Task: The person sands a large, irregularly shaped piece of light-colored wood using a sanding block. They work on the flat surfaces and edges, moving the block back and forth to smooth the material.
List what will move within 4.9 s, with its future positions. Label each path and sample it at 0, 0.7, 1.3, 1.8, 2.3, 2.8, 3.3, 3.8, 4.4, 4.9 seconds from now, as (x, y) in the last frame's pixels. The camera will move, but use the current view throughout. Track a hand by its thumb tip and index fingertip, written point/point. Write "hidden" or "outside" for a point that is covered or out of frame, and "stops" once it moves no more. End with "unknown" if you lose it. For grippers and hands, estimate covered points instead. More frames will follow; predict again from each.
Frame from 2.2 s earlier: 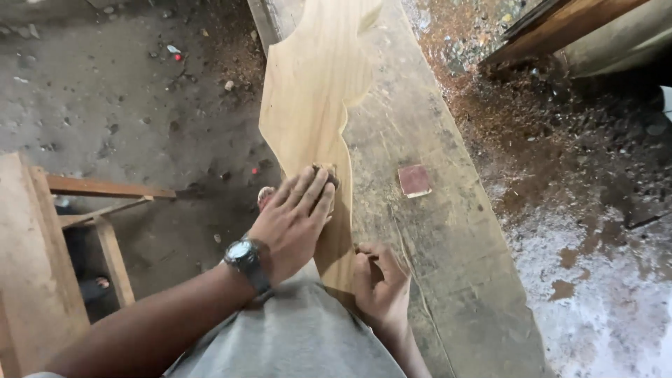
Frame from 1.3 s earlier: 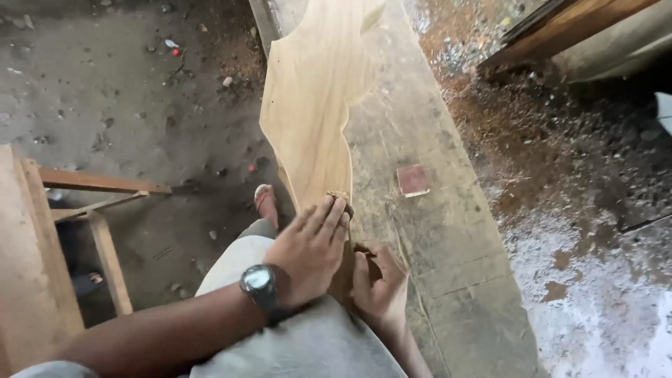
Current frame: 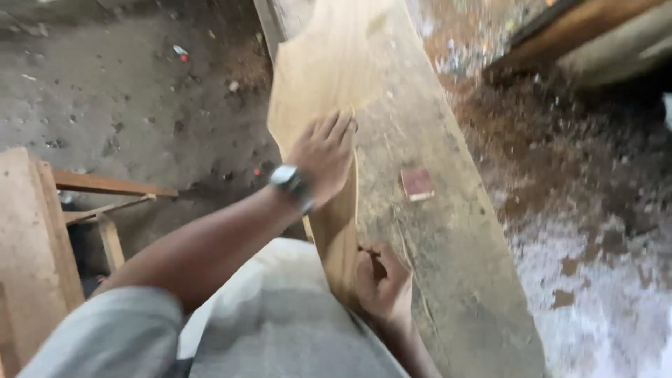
large curvy light wood piece: (318, 113) (318, 117) (320, 112) (325, 117) (325, 123) (322, 125) (323, 122) (324, 124) (323, 126) (323, 119)
black sanding block: (345, 124) (333, 175) (338, 165) (309, 114) (292, 81) (301, 65) (299, 51) (309, 54) (303, 110) (299, 124)
left hand: (342, 167)/(355, 130) (322, 210)/(345, 174) (320, 188)/(348, 162) (299, 145)/(318, 114) (302, 153)/(300, 85) (296, 85)/(312, 60) (287, 83)/(309, 48) (297, 85)/(317, 55) (291, 127)/(307, 96) (287, 156)/(308, 120)

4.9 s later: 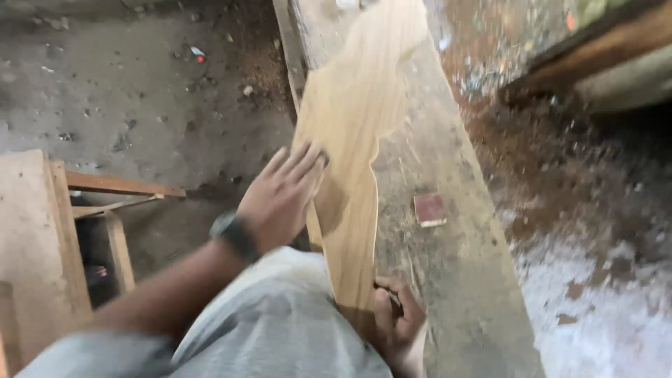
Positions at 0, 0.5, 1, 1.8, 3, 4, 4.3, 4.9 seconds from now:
large curvy light wood piece: (342, 153) (344, 153) (341, 155) (347, 152) (338, 123) (342, 132) (336, 122) (349, 142)
black sanding block: (318, 159) (334, 166) (338, 177) (355, 73) (340, 85) (347, 37) (317, 127) (305, 95)
left hand: (304, 190)/(327, 154) (320, 195)/(344, 162) (323, 218)/(352, 178) (338, 92)/(357, 76) (316, 63)/(340, 45) (322, 71)/(325, 96) (322, 63)/(323, 88) (323, 74)/(329, 95)
right hand: (384, 296)/(376, 285) (384, 296)/(375, 287) (382, 296)/(377, 286) (382, 293)/(370, 288) (317, 101)/(341, 77) (319, 74)/(344, 32) (269, 176)/(316, 120) (259, 136)/(302, 97)

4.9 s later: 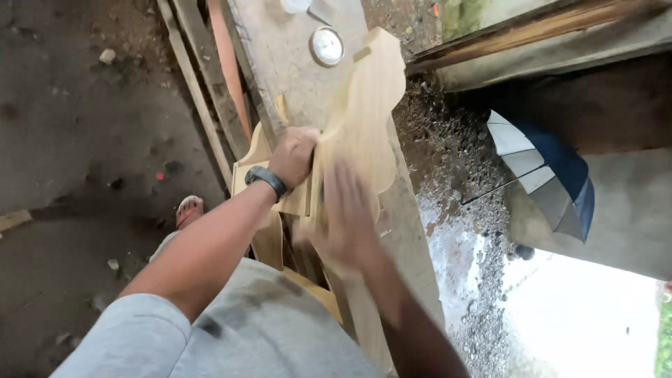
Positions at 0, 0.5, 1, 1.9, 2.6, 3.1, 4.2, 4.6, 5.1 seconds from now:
large curvy light wood piece: (349, 205) (345, 206) (343, 205) (345, 212) (344, 208) (343, 209) (342, 203) (335, 198) (336, 206)
black sanding block: (334, 187) (335, 163) (335, 141) (342, 169) (357, 182) (363, 138) (347, 164) (354, 86) (346, 103)
right hand: (291, 237)/(324, 184) (292, 221)/(328, 159) (299, 191)/(331, 141) (313, 204)/(341, 158) (323, 213)/(356, 167) (324, 174)/(360, 126) (321, 194)/(345, 142) (316, 124)/(349, 74) (314, 135)/(344, 84)

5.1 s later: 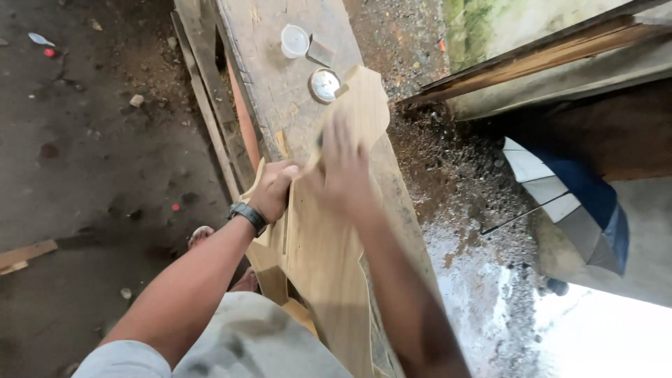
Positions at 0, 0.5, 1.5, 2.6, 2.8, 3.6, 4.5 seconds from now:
black sanding block: (329, 140) (333, 148) (352, 153) (332, 225) (343, 142) (326, 219) (327, 227)
right hand: (299, 171)/(326, 122) (304, 180)/(333, 133) (322, 179)/(351, 137) (308, 256)/(330, 200) (315, 176)/(338, 132) (299, 262)/(321, 199) (301, 257)/(324, 202)

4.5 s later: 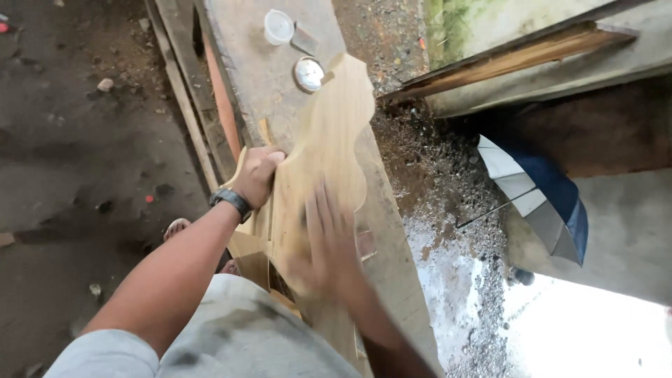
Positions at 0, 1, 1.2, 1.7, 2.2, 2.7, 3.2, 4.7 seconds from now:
large curvy light wood piece: (311, 226) (311, 225) (308, 226) (311, 219) (320, 218) (337, 238) (337, 238) (318, 224)
black sanding block: (313, 213) (341, 223) (344, 166) (341, 152) (371, 136) (362, 180) (345, 204) (340, 202)
left hand: (282, 154)/(277, 171) (277, 153)/(281, 169) (275, 156)/(279, 171) (279, 153)/(281, 169) (289, 136)/(293, 130) (358, 172)/(356, 174) (367, 198)/(358, 178) (334, 132)/(316, 107)
right hand: (286, 242)/(311, 188) (315, 253)/(340, 201) (314, 204)/(345, 158) (314, 187)/(337, 142) (406, 141)/(392, 132) (393, 192)/(374, 175) (368, 202)/(359, 203) (337, 215)/(330, 191)

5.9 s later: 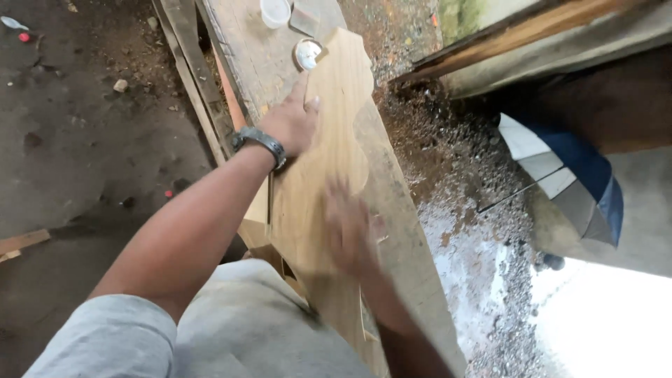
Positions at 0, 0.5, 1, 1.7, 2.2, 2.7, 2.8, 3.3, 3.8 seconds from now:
large curvy light wood piece: (311, 200) (310, 200) (309, 199) (315, 195) (316, 194) (321, 187) (320, 189) (320, 192) (312, 197)
black sanding block: (337, 200) (334, 214) (335, 213) (346, 114) (352, 111) (340, 245) (340, 245) hidden hidden
reddish sanding block: (377, 228) (377, 228) (377, 228) (377, 228) (377, 228) (377, 228) (381, 223) (347, 194) (342, 97)
left hand: (316, 97)/(306, 70) (314, 97)/(305, 69) (313, 93)/(305, 73) (317, 91)/(308, 76) (323, 91)/(312, 89) (321, 87)/(311, 80) (320, 86)/(310, 78) (290, 145)/(284, 156) (279, 138)/(280, 156)
right hand: (333, 210)/(328, 182) (327, 226)/(325, 195) (327, 230)/(323, 203) (335, 129)/(335, 109) (352, 120)/(344, 112) (373, 234)/(382, 222) (375, 225)/(388, 223) (326, 204)/(341, 206) (331, 108)/(354, 55)

